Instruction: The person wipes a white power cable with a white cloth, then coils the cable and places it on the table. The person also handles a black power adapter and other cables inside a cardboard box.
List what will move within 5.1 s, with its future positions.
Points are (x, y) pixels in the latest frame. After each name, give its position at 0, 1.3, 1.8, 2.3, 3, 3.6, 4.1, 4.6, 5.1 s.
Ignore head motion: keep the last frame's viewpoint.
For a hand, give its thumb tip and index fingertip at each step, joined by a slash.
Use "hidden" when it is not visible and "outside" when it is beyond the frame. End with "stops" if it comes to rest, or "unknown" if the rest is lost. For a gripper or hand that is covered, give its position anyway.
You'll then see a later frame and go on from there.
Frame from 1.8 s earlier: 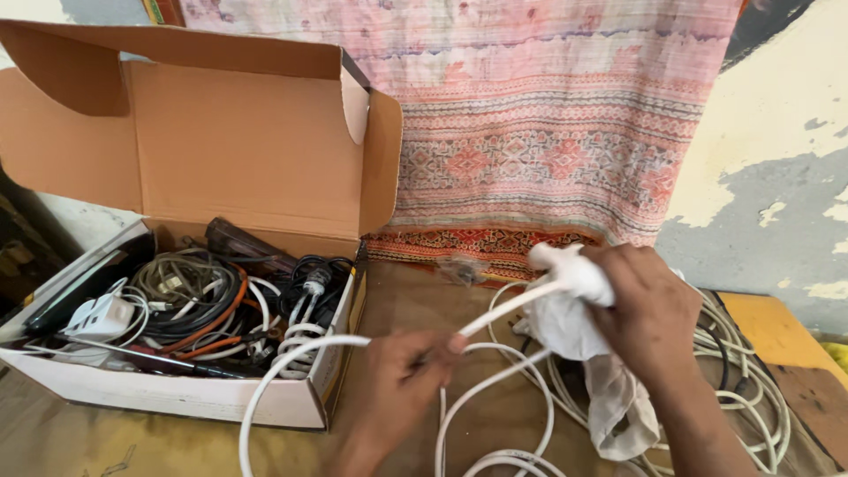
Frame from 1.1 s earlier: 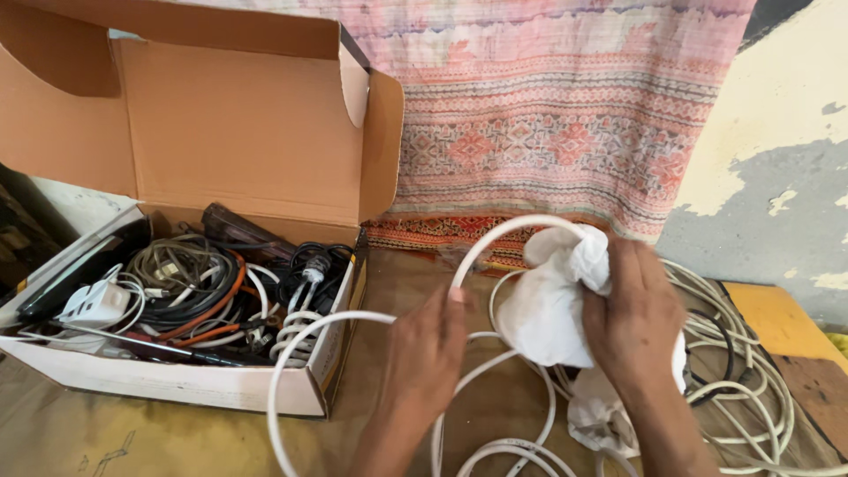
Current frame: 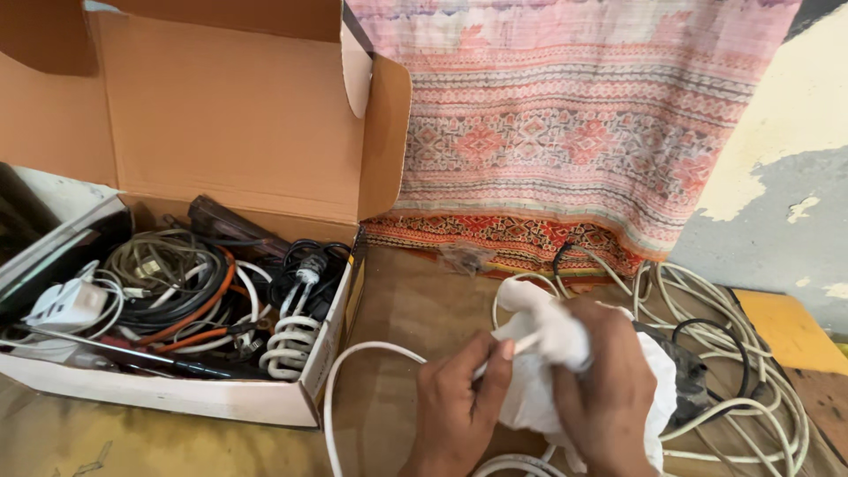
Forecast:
white power cable: (519, 346) (567, 360) (437, 371) (434, 375) (424, 373) (574, 382) (440, 372) (528, 420) (556, 413)
white cloth: (546, 358) (551, 343) (527, 341) (538, 335) (539, 343) (548, 356) (603, 349) (590, 398) (582, 422)
left hand: (510, 346)/(499, 358) (534, 364)/(523, 385) (529, 359)/(531, 368) (531, 352)/(526, 357) (528, 366)/(526, 369) (547, 396)/(541, 390) (553, 388)/(532, 370) (562, 421)/(536, 404) (552, 454)/(532, 432)
right hand: (560, 359)/(574, 312) (577, 361)/(587, 322) (548, 356)/(547, 338) (546, 354)/(547, 332) (546, 372)/(538, 345) (553, 378)/(555, 348) (561, 384)/(550, 362) (570, 414)/(565, 359) (571, 411)/(566, 371)

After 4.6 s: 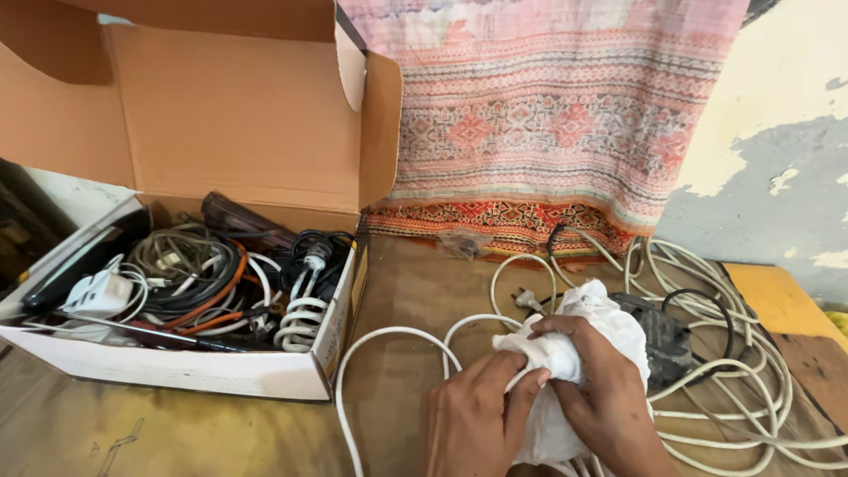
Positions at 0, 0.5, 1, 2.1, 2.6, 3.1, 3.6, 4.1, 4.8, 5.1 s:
white power cable: (514, 379) (537, 369) (599, 250) (371, 385) (516, 270) (485, 228) (447, 263) (530, 312) (487, 319) (517, 326)
white cloth: (570, 358) (564, 381) (589, 363) (578, 309) (544, 355) (542, 379) (546, 340) (549, 359) (546, 358) (549, 383)
left hand: (541, 374)/(520, 364) (527, 393)/(512, 380) (591, 271)/(597, 286) (611, 347)/(540, 260) (508, 282)/(502, 287) (432, 259)/(461, 281) (405, 296)/(390, 230) (519, 317)/(488, 314) (533, 308)/(508, 306) (501, 306)/(492, 324)
right hand: (553, 374)/(546, 325) (554, 372)/(548, 336) (514, 392)/(503, 363) (588, 320)/(577, 259) (548, 321)/(570, 272) (539, 336)/(548, 292) (550, 319)/(536, 262) (553, 334)/(561, 296) (553, 341)/(558, 303) (527, 355)/(525, 321)

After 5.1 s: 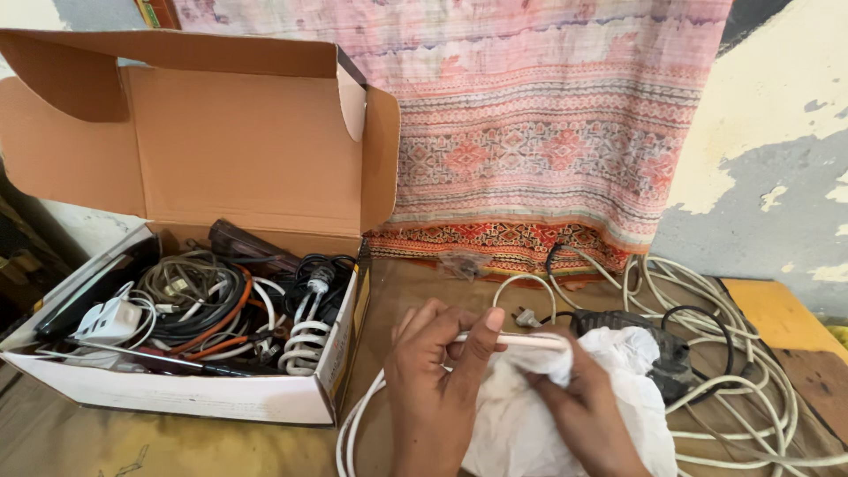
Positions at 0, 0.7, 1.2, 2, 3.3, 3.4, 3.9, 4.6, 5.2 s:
white power cable: (517, 341) (523, 343) (522, 341) (510, 279) (378, 393) (380, 407) (390, 391) (435, 300) (440, 373)
white cloth: (550, 397) (551, 379) (550, 374) (567, 264) (529, 304) (530, 303) (560, 357) (587, 363) (587, 315)
left hand: (499, 320)/(491, 338) (551, 340)/(524, 329) (544, 337)/(523, 331) (469, 312)/(484, 316) (559, 369)/(501, 324) (563, 361)/(514, 335) (541, 366)/(533, 357) (330, 329)/(360, 341) (604, 346)/(557, 307)
right hand: (528, 369)/(525, 336) (552, 364)/(552, 325) (551, 355)/(557, 323) (595, 206)/(600, 172) (529, 329)/(515, 287) (542, 325)/(533, 290) (596, 352)/(589, 315) (619, 324)/(619, 289) (603, 327)/(594, 290)

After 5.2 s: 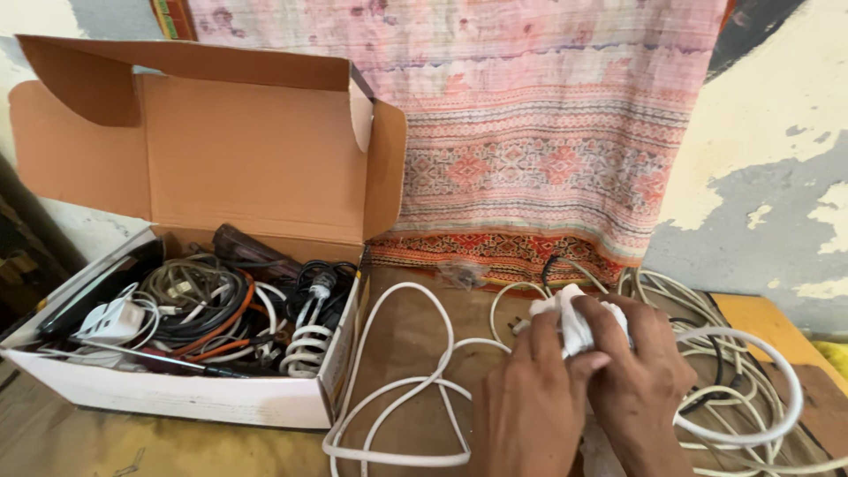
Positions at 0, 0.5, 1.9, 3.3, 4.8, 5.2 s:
white power cable: (437, 380) (433, 378) (550, 338) (550, 331) (536, 317) (521, 334)
white cloth: (578, 325) (575, 332) (547, 349) (553, 361) (557, 368) (552, 371)
left hand: (594, 353)/(549, 317) (572, 377)/(563, 363) (536, 350)/(544, 343) (543, 332)/(533, 347) (538, 320)/(528, 317) (537, 321)/(528, 313)
right hand: (593, 336)/(584, 300) (581, 368)/(570, 343) (575, 336)/(578, 295) (556, 332)/(558, 293) (583, 328)/(586, 290) (572, 339)/(570, 309)

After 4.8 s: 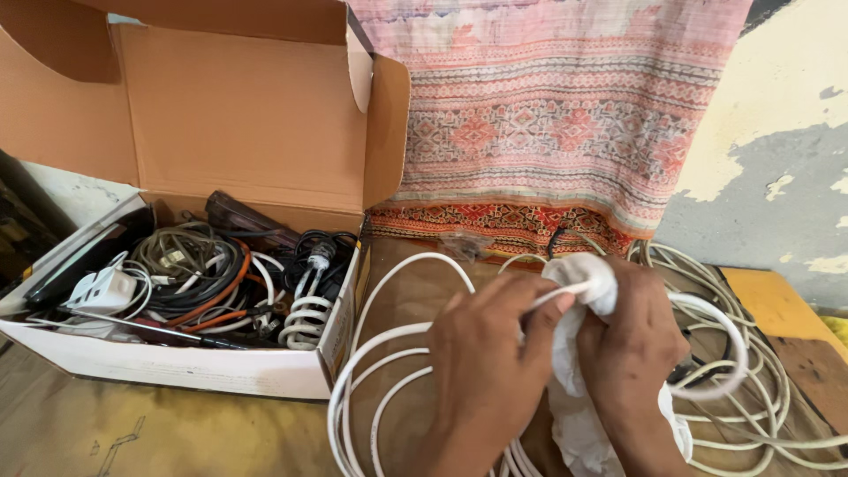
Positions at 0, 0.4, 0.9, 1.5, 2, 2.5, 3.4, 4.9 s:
white power cable: (554, 294) (538, 311) (552, 289) (458, 238) (450, 227) (449, 354) (568, 345) (500, 258)
white cloth: (572, 347) (568, 351) (562, 348) (553, 384) (617, 393) (609, 372) (601, 365) (553, 341)
left hand: (559, 297)/(547, 294) (560, 299)/(548, 290) (538, 299)/(534, 291) (387, 263)/(408, 264) (587, 323)/(619, 257) (575, 371)/(563, 307) (545, 364)/(536, 377) (480, 270)/(505, 277)
right hand: (601, 306)/(608, 266) (590, 318)/(590, 286) (587, 313)/(595, 278) (576, 340)/(582, 312) (622, 347)/(610, 306) (651, 342)/(634, 291) (605, 360)/(586, 299) (546, 341)/(570, 274)

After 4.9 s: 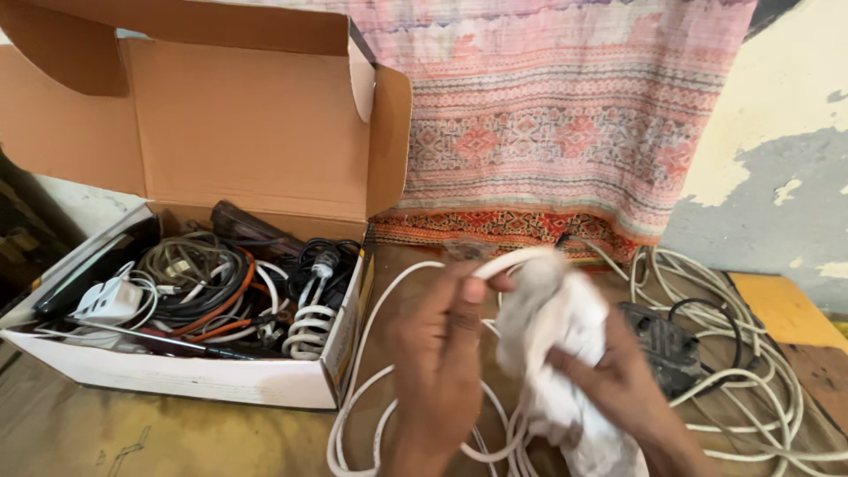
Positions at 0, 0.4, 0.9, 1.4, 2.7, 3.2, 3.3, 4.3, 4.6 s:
white power cable: (501, 262) (477, 251) (462, 291) (503, 322) (556, 347) (496, 318) (500, 325) (568, 299) (552, 296)
white cloth: (556, 344) (539, 358) (548, 313) (573, 331) (620, 335) (607, 330) (620, 323) (588, 366) (579, 361)
left hand: (479, 276)/(505, 282) (428, 276)/(465, 278) (513, 322)/(483, 240) (547, 330)/(500, 264) (555, 370)/(558, 332) (471, 260)/(486, 288) (471, 268)/(487, 294) (542, 321)/(538, 349) (530, 305)/(536, 341)
right hand: (549, 344)/(572, 276) (526, 363)/(541, 297) (551, 330)/(550, 266) (572, 340)/(600, 295) (626, 311)/(650, 260) (606, 297)/(625, 234) (617, 293)/(635, 234) (561, 304)/(584, 253) (570, 314)/(586, 259)

